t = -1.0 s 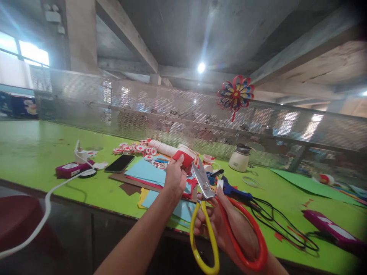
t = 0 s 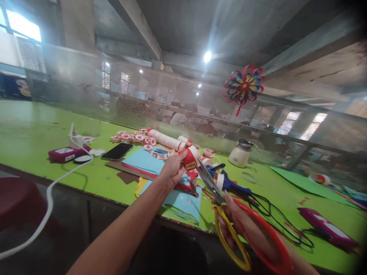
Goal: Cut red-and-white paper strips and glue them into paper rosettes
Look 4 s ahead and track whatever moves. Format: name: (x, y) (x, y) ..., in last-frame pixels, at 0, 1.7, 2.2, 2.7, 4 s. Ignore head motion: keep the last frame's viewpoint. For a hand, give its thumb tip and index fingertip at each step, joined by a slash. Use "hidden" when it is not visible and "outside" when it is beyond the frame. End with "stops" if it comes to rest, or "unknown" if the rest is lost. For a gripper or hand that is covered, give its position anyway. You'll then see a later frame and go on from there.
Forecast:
left hand: (189, 152)/(191, 151) (194, 154)/(196, 157) (194, 155)/(195, 157) (194, 155)/(195, 157) (197, 158)/(197, 159)

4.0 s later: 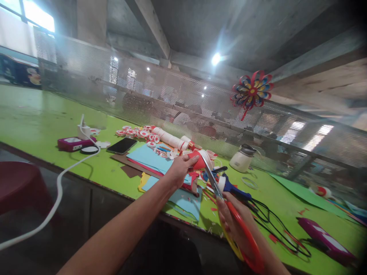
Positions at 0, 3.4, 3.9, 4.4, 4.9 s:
red and yellow scissors: (222, 202) hidden (217, 196) (216, 194) (225, 194)

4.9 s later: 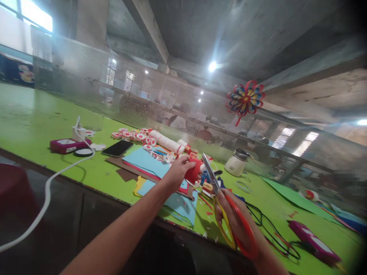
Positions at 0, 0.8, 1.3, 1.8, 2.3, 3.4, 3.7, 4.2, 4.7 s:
red and yellow scissors: (220, 197) (245, 216) (242, 226) (242, 228) (234, 209) (214, 190) (224, 187) (225, 182) (224, 179)
red paper cup piece: (193, 170) (202, 183) (203, 187) (202, 187) (201, 175) (187, 164) (200, 177) (202, 188) (203, 169)
left hand: (199, 164)/(199, 163) (206, 176)/(204, 178) (208, 181)/(206, 187) (208, 181)/(206, 185) (203, 171)/(204, 169) (190, 171)/(190, 158) (204, 178)/(203, 171) (207, 184)/(202, 181) (201, 168)/(203, 167)
right hand: (216, 192)/(216, 205) (240, 215)/(230, 208) (239, 230)/(227, 224) (234, 228)/(224, 221) (230, 204)/(224, 214) (211, 185)/(213, 196) (215, 186)/(214, 184) (213, 183)/(213, 174) (212, 174)/(216, 169)

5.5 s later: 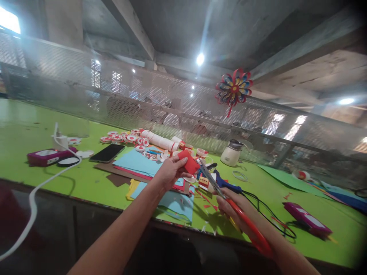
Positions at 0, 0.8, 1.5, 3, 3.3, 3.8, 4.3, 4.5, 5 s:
red and yellow scissors: (224, 199) (226, 206) (225, 205) (224, 207) (224, 206) (223, 205) (221, 204) stops
left hand: (189, 160)/(192, 158) (192, 163)/(195, 163) (193, 163)/(196, 163) (192, 163)/(196, 161) (192, 163)/(196, 162) (192, 162)/(197, 161) (192, 162)/(196, 162) (193, 163)/(197, 162) (193, 163)/(196, 165)
right hand: (216, 197)/(213, 198) (217, 203)/(211, 201) (216, 204)/(211, 201) (214, 202)/(211, 208) (216, 202)/(213, 211) (214, 200)/(210, 209) (213, 200)/(207, 202) stops

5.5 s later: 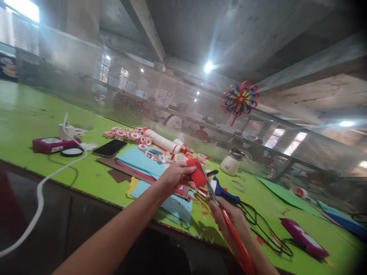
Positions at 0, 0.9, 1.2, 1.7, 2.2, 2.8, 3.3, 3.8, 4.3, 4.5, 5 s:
red and yellow scissors: (219, 208) (218, 204) (220, 201) (205, 210) (203, 211) (201, 209) (202, 209) (216, 206) (224, 201) (232, 201) (235, 195)
red paper cup piece: (197, 173) (197, 174) (197, 173) (192, 165) (185, 167) (179, 168) (180, 159) (179, 155) (177, 170) hidden hidden
red-and-white paper cup strip: (206, 187) (206, 187) (206, 187) (206, 187) (206, 187) (206, 187) (206, 187) (206, 187) (206, 187) (206, 187) (206, 175)
left hand: (198, 169)/(200, 172) (200, 171)/(200, 174) (198, 169)/(200, 172) (188, 162)/(193, 164) (188, 167)/(191, 165) (179, 157)/(186, 163) (186, 158)/(185, 161) (182, 158)/(183, 158) (180, 171)/(178, 170) (183, 171)/(179, 171) (185, 180)/(189, 173)
right hand: (210, 203)/(206, 201) (209, 199)/(205, 198) (211, 197)/(207, 198) (202, 212)/(204, 206) (200, 214)/(203, 205) (198, 214)/(203, 205) (198, 214)/(204, 206) (211, 205)/(213, 197) (220, 201)/(221, 195) (224, 199)/(224, 193) (228, 191)/(230, 188)

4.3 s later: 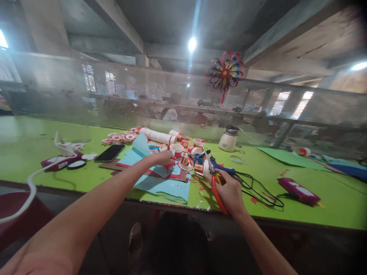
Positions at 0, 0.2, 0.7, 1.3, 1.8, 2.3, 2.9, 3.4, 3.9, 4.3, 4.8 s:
red and yellow scissors: (214, 175) (221, 174) (225, 168) (224, 169) (215, 181) (208, 185) stops
red-and-white paper cup strip: (186, 163) (186, 163) (186, 161) (179, 151) (170, 138) (176, 149) (188, 170) hidden hidden hidden hidden
cut paper cup with white rim: (202, 168) (202, 168) (202, 168) (202, 168) (202, 168) (202, 168) (202, 168) (202, 168) (199, 164) (191, 157) (192, 155)
left hand: (175, 159)/(172, 159) (178, 159)/(173, 159) (180, 166)/(183, 159) (177, 147)/(177, 148) (163, 135)/(167, 135) unknown
right hand: (210, 176)/(212, 171) (213, 173)/(215, 169) (218, 166)/(222, 163) (219, 168)/(223, 163) (213, 186)/(212, 176) (211, 189)/(209, 178) (195, 183)/(195, 188) (269, 245)/(261, 239) (200, 164)/(205, 171) (196, 158)/(196, 162) (201, 153)/(203, 155)

